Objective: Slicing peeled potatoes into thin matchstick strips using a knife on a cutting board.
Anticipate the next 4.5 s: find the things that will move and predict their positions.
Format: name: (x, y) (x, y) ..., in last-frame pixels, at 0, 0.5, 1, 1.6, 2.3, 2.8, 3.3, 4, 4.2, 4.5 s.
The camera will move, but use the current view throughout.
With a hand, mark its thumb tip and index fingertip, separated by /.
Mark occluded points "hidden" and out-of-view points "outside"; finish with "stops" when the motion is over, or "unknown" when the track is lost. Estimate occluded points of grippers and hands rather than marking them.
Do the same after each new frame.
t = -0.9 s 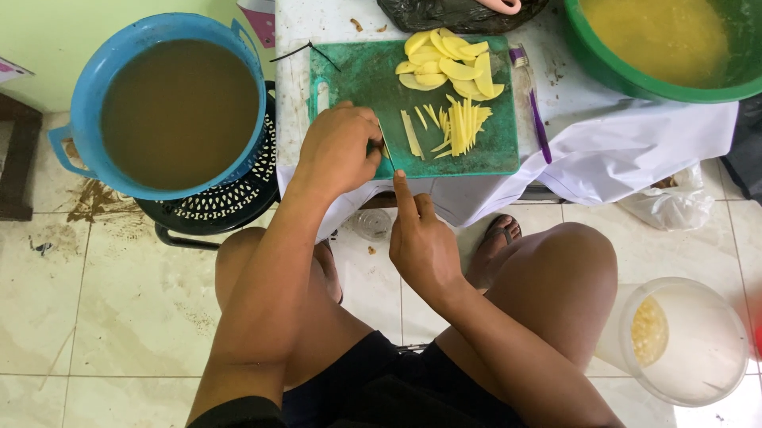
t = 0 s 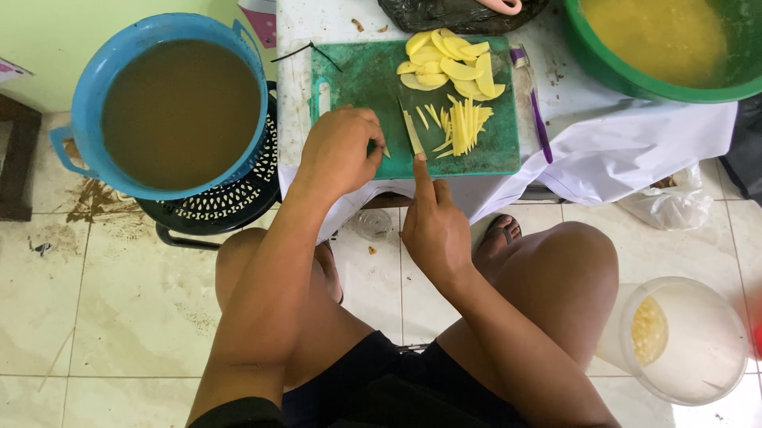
black-handled kitchen knife: (413, 145) (390, 157) (386, 147) (395, 152) (387, 146) (407, 143) (388, 157) (388, 155) (401, 155) (392, 159)
left hand: (378, 144)/(381, 151) (378, 148)/(379, 151) (374, 147)/(376, 153) (376, 147)/(376, 150) (375, 147)/(376, 154) (375, 147)/(377, 152) (365, 146)/(368, 148) (369, 144)/(374, 142) (371, 143)/(372, 150) (346, 128)/(349, 127)
right hand: (423, 198)/(420, 154) (405, 214)/(398, 169) (401, 204)/(396, 160) (410, 207)/(405, 166) (401, 201)/(395, 157) (418, 199)/(416, 156) (405, 211)/(397, 169) (405, 206)/(399, 165) (416, 206)/(409, 167) (410, 211)/(401, 172)

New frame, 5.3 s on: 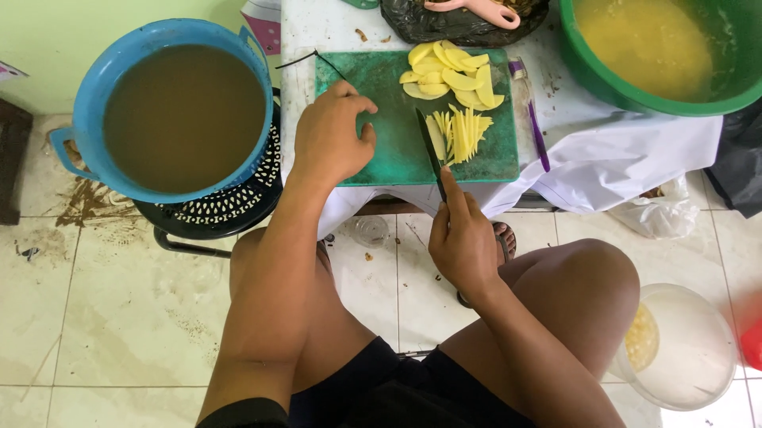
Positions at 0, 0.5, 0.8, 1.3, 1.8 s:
black-handled kitchen knife: (433, 158) (519, 117) (541, 111) (534, 122) (523, 122)
left hand: (363, 129)/(372, 116) (401, 121)/(405, 109) (442, 92)/(449, 87) (435, 96)/(466, 83) (444, 84)/(442, 86)
right hand: (447, 208)/(443, 168) (520, 169)/(535, 135) (539, 165)/(557, 130) (535, 179)/(550, 143) (526, 179)/(540, 139)

